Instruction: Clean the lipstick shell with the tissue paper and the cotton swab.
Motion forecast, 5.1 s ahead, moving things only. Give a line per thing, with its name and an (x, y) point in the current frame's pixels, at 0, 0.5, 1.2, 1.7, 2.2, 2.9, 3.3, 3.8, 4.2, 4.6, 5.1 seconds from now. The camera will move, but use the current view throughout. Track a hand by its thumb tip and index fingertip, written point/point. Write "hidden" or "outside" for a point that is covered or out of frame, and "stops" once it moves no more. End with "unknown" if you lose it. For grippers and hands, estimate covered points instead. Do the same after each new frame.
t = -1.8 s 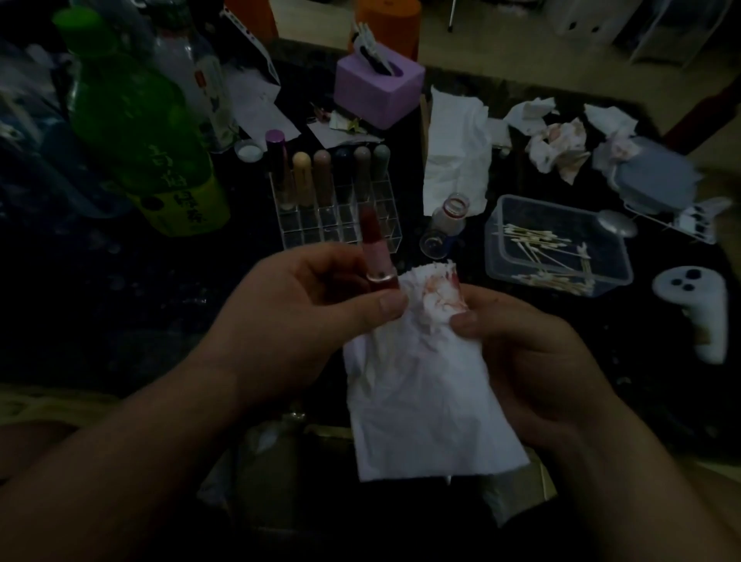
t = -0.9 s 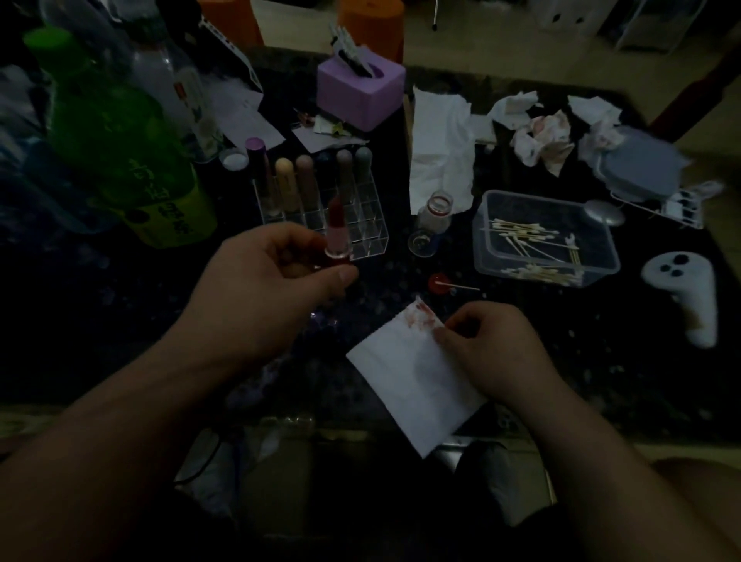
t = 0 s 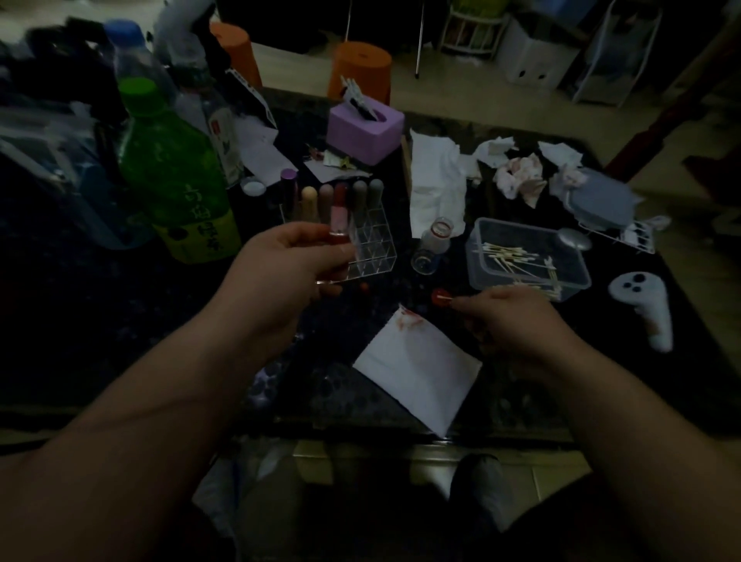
red lipstick with pink and silver tube: (338, 226) (378, 243) (397, 256) (403, 266) (393, 264) (397, 267) (404, 266) (422, 258) (422, 254) (417, 252) (426, 253)
wooden cotton swab: (448, 298) (455, 297) (449, 289) (439, 284) (435, 284) (441, 282) (438, 271) (459, 251) stops
left hand: (351, 250)/(347, 238) (394, 269)/(388, 257) (411, 279)/(409, 279) (413, 296)/(413, 286) (402, 292)/(403, 284) (409, 292)/(404, 288) (416, 294)/(413, 287) (432, 289)/(436, 285) (430, 288)/(441, 285) stops
right hand: (453, 299)/(466, 318) (461, 296)/(461, 301) (462, 279)/(455, 277) (441, 282)/(439, 279) (437, 275)/(431, 277) (447, 270)/(443, 274) (447, 261)/(442, 265) (469, 253)/(463, 249) (458, 254)/(453, 246) stops

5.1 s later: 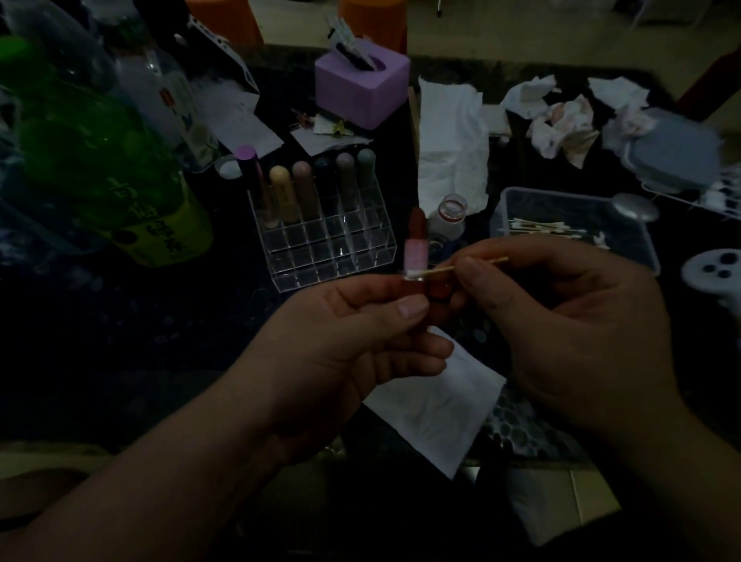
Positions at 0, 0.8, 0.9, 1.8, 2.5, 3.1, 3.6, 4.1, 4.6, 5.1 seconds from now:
red lipstick with pink and silver tube: (416, 261) (416, 261) (419, 260) (407, 266) (409, 265) (408, 268) (410, 271) (297, 229) (318, 283) (320, 293)
wooden cotton swab: (454, 267) (469, 267) (473, 262) (458, 271) (464, 263) (460, 264) (459, 268) (460, 247) (437, 261) (425, 264)
left hand: (419, 308)/(440, 296) (425, 321)/(433, 294) (421, 317)/(436, 293) (423, 314)/(437, 298) (415, 314)/(426, 292) (421, 317)/(438, 306) (423, 322)/(445, 301) (319, 260)/(311, 241) (331, 295)/(326, 277) (335, 309)/(323, 294)
right hand: (462, 260)/(455, 256) (480, 259)/(475, 254) (484, 256)/(480, 251) (470, 263)/(465, 258) (471, 256)/(469, 250) (467, 259)/(465, 253) (466, 262)/(463, 258) (471, 239)/(467, 237) (444, 252)/(439, 254) (432, 255)/(429, 261)

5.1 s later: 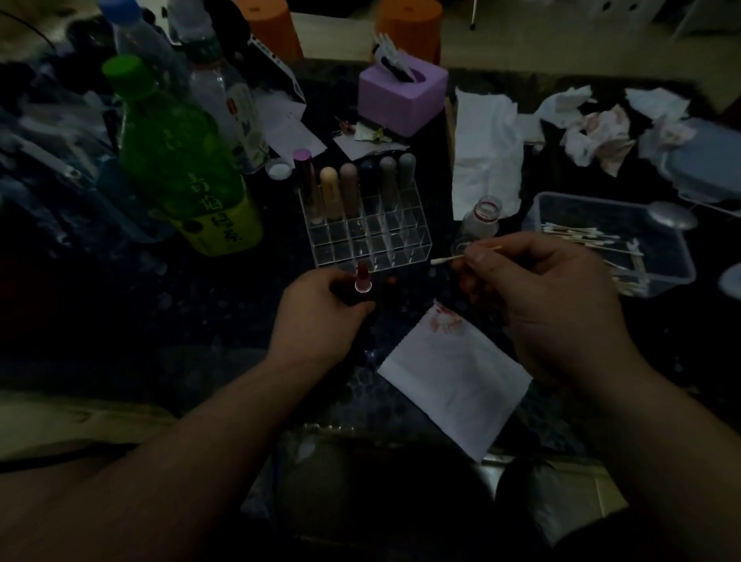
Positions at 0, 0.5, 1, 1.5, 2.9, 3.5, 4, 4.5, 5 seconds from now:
wooden cotton swab: (464, 255) (472, 254) (488, 244) (490, 279) (463, 288) (466, 285) (461, 282) (451, 305) (463, 290)
dark red lipstick cap: (391, 283) (407, 288) (426, 294) (420, 287) (413, 284) (414, 285) (421, 289) (418, 292) (425, 296)
left hand: (373, 299)/(362, 285) (422, 321)/(387, 241) (428, 299)/(428, 303) (413, 276)/(447, 287) (406, 277)/(436, 286) (407, 279)/(437, 288) (406, 283)/(437, 288) (406, 290)/(436, 296) (410, 293)/(438, 297)
right hand: (471, 247)/(469, 252) (481, 245)/(477, 249) (499, 236)/(491, 243) (499, 278)/(503, 264) (467, 292)/(461, 285) (469, 284)/(468, 280) (468, 286)/(464, 277) (463, 309)/(461, 327) (473, 286)/(471, 312)

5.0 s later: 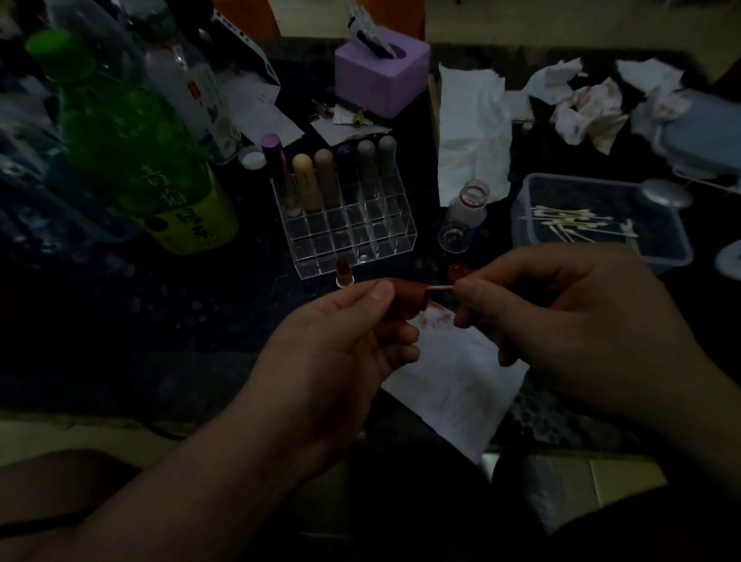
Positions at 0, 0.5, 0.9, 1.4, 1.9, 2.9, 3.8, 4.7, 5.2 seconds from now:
white tissue with red stains: (455, 381) (455, 381) (455, 381) (455, 381) (455, 381) (455, 381) (455, 381) (431, 404) hidden
wooden cotton swab: (446, 287) (434, 307) (436, 295) (433, 286) (437, 298) (474, 274) (472, 278) stops
dark red lipstick cap: (406, 294) (402, 295) (400, 290) (405, 291) (407, 296) (388, 291) (390, 300) (381, 329) (373, 358)
left hand: (390, 292)/(421, 295) (383, 292)/(413, 293) (381, 289)/(407, 291) (382, 291)/(411, 292) (384, 295)/(418, 299) (372, 298)/(396, 276) (383, 302)/(407, 303) (384, 328)/(395, 324) (380, 381)/(399, 356)
right hand: (457, 282)/(456, 311) (446, 304)/(452, 341) (442, 304)/(440, 313) (437, 287)/(442, 310) (446, 302)/(444, 315) (480, 278)/(489, 293) (485, 275)/(480, 270) (436, 320)/(444, 329) (443, 383)/(440, 388)

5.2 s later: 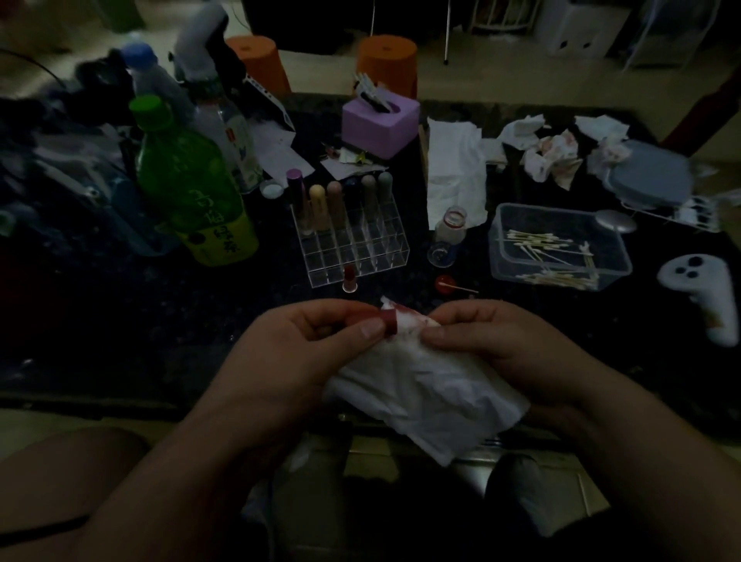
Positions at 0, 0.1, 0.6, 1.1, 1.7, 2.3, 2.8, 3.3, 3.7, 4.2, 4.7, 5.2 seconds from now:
white tissue with red stains: (431, 388) (454, 383) (449, 296) (424, 314) (406, 304) (401, 251) (424, 310) (412, 278) (428, 319) (431, 331) (441, 347) (463, 345)
dark red lipstick cap: (375, 321) (378, 326) (409, 292) (401, 290) (384, 284) (399, 302) (405, 303) (406, 302) (400, 302) (397, 308) (359, 326) (380, 328)
left hand: (381, 333)/(394, 323) (379, 337)/(394, 326) (406, 297)/(416, 296) (405, 298)/(412, 294) (397, 297)/(397, 286) (400, 280)/(410, 337) (412, 323)/(415, 293) (406, 296)/(413, 328) (419, 300)/(403, 323) (408, 321)/(409, 318) (372, 333)/(375, 324) (387, 329)/(382, 325)
right hand: (426, 340)/(423, 344) (432, 335)/(424, 336) (446, 290)/(446, 297) (423, 298)/(434, 308) (402, 316)/(411, 276) (410, 317)/(416, 293) (416, 326)/(416, 287) (410, 321)/(423, 291) (412, 314)/(428, 284) (420, 322)/(412, 309) (445, 304)/(427, 292) (442, 311)/(452, 301)

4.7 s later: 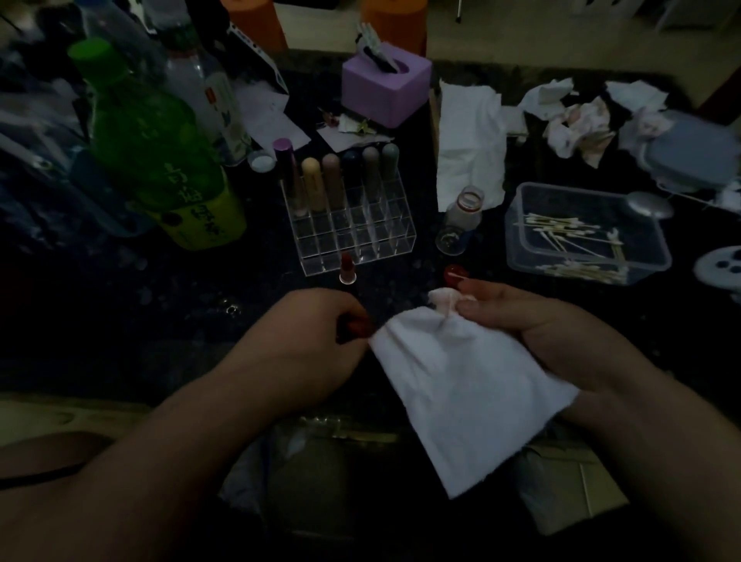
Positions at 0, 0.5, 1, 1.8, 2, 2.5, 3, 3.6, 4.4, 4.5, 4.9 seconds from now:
red lipstick with pink and silver tube: (347, 272) (347, 272) (347, 272) (367, 248) (431, 274) (477, 274) (486, 278) (484, 310) (499, 298) (499, 296) (510, 292)
white tissue with red stains: (465, 388) (485, 374) (484, 383) (509, 372) (506, 377) (491, 380) (491, 361) (451, 399) (488, 377) (492, 368) (489, 373)
dark red lipstick cap: (358, 328) (381, 327) (384, 329) (384, 329) hidden hidden hidden hidden hidden hidden hidden
left hand: (372, 335)/(376, 323) (389, 327)/(383, 321) (357, 334)/(332, 332) (376, 287)/(364, 282) (447, 344)/(453, 322) (477, 336)/(478, 320) (481, 348)/(475, 336) (464, 366)/(454, 351) (477, 336)/(462, 333) (465, 323)/(480, 349) (487, 330)/(475, 317)
right hand: (460, 308)/(438, 288) (455, 312)/(466, 300) (459, 310)/(473, 317) (479, 293)/(493, 310) (516, 306)/(508, 305) (503, 314)/(507, 307) (520, 317)/(496, 301) (486, 342)/(473, 321) (487, 331)/(489, 298) (507, 313)/(489, 292) (519, 302)/(502, 283)

